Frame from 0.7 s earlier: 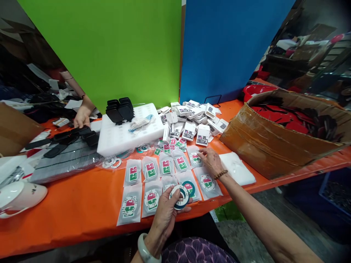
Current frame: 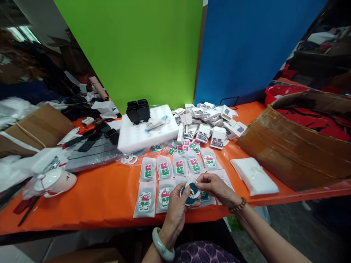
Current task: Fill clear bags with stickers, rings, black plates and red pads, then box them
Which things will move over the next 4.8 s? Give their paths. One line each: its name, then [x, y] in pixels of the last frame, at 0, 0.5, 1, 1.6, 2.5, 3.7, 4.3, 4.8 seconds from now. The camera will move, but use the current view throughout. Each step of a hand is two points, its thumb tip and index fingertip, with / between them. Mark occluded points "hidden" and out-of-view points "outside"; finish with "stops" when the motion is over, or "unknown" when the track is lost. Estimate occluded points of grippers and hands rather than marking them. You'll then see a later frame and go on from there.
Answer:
stack of white and teal rings: [189, 195] [184, 196] [180, 197] [170, 199] [157, 204] hidden hidden hidden
white printed ring: [193, 190] [195, 164] [195, 167] stops
teal ring: hidden hidden [182, 190] [181, 169] hidden [179, 170] stops
white ring: hidden hidden hidden hidden hidden [144, 180] [146, 175] [148, 174]
left hand: [192, 185]/[191, 185] [185, 189]/[184, 189] [181, 187]/[180, 186] [168, 190]/[170, 188] [159, 191]/[161, 190] [137, 193]/[135, 193] [128, 194]/[127, 195] [148, 189]/[147, 179]
right hand: [195, 183]/[200, 186] [196, 160]/[200, 161] [184, 184]/[188, 184] [180, 165]/[182, 165] [168, 174]/[172, 175] [148, 176]/[149, 173] [153, 168]/[152, 169] [152, 171]/[152, 170]

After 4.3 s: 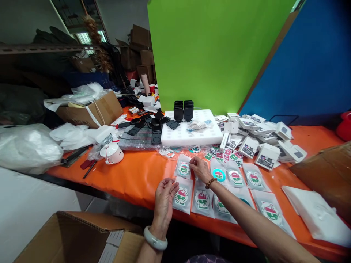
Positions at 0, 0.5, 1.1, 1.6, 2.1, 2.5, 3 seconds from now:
white ring: [184, 169] [184, 168] [185, 165] [190, 159] [215, 185] [199, 161] [192, 150]
left hand: [173, 180]/[171, 180] [186, 182]/[185, 173] [191, 189]/[184, 172] [191, 187]/[184, 173] [186, 180]/[182, 169] stops
right hand: [191, 164]/[191, 165] [189, 167]/[189, 166] [189, 166]/[191, 164] [192, 157]/[199, 157] [218, 180]/[221, 182] [204, 158]/[206, 158] [195, 154]/[195, 151]

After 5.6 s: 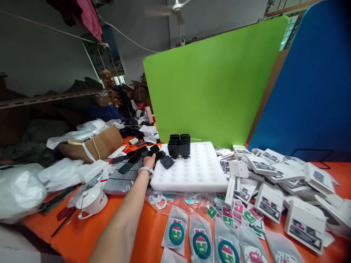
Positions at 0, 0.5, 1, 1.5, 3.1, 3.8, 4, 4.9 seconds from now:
blue and white cloth: hidden hidden outside outside [229, 162] hidden hidden [213, 177]
black hinged plate: hidden [149, 151] [152, 179] [202, 262] hidden [199, 170] [198, 169] [196, 168]
black hinged plate: hidden [161, 160] [169, 204] outside [212, 171] [212, 167] [211, 167] [210, 163]

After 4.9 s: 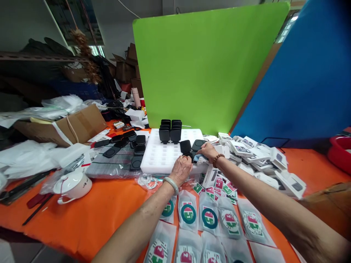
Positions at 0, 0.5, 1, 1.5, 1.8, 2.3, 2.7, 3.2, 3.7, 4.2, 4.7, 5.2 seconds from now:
blue and white cloth: [200, 160] [203, 166] [213, 156] [201, 170] [201, 166] [219, 205] [209, 206] [192, 208] [201, 189] [222, 187] [183, 171] [181, 178]
black hinged plate: [198, 148] [198, 149] [209, 140] [197, 150] [197, 151] [200, 154] stops
black hinged plate: hidden hidden hidden hidden [135, 159] [137, 151] [137, 149] [135, 172] [175, 215] [156, 186] [159, 163] hidden
black hinged plate: hidden hidden hidden hidden [137, 146] [139, 142] [138, 140] [141, 142] [196, 166] [219, 162] [176, 152] [170, 156]
left hand: [192, 164]/[190, 161] [187, 164]/[190, 163] [187, 165]/[190, 162] [190, 166]/[190, 163] [181, 163]/[181, 164] [140, 151]/[135, 153] [139, 149]/[136, 149] [142, 153]/[139, 156] [188, 198]/[183, 187] [165, 185]/[164, 171] [147, 165]/[160, 162] [163, 159]/[171, 160]
right hand: [197, 153]/[201, 148] [196, 157]/[200, 155] [209, 148]/[209, 148] [197, 157]/[200, 151] [197, 155]/[201, 153] [211, 180]/[212, 180] unknown

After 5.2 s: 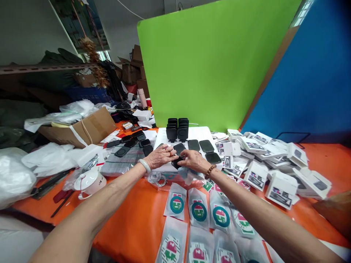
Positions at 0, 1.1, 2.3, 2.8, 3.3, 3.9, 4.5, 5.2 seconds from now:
blue and white cloth: [190, 175] [188, 176] [184, 183] [181, 180] [228, 154] [210, 134] [210, 141] [188, 195]
black hinged plate: [179, 154] [185, 153] stops
black hinged plate: hidden [141, 138] [140, 141] [183, 153] [227, 136] [205, 122] [203, 131] [206, 133]
black hinged plate: hidden hidden [132, 161] [159, 197] [151, 193] [149, 185] [152, 172] [167, 174]
left hand: [171, 157]/[179, 158] [151, 150]/[156, 146] [135, 157]/[133, 157] [163, 195]/[162, 192] [154, 191]/[152, 191] [152, 180]/[151, 181] [154, 169]/[153, 170] [151, 161]/[148, 165]
right hand: [180, 162]/[181, 156] [184, 167]/[187, 162] [178, 164]/[179, 169] [181, 153]/[186, 161] [223, 139]/[226, 142] [206, 124]/[206, 125] [200, 132]/[204, 131] [176, 181]/[180, 181]

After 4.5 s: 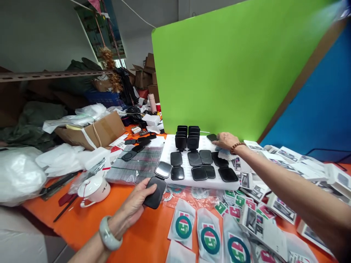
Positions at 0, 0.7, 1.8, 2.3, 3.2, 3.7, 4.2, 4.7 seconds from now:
blue and white cloth: [224, 153] [199, 221] [168, 196] [174, 204] [189, 224] [218, 240] [286, 225] outside
black hinged plate: [158, 185] [174, 189] [162, 170] stops
black hinged plate: [131, 155] [131, 155] hidden hidden [137, 197] outside [174, 252] outside
black hinged plate: [141, 147] [141, 147] [141, 147] [144, 151] [154, 166] [219, 212] [286, 191] outside
left hand: [160, 184]/[159, 183] [157, 173]/[154, 177] [136, 157]/[133, 154] unknown
right hand: [212, 142]/[217, 141] [185, 200]/[189, 201] [165, 180]/[165, 173] unknown

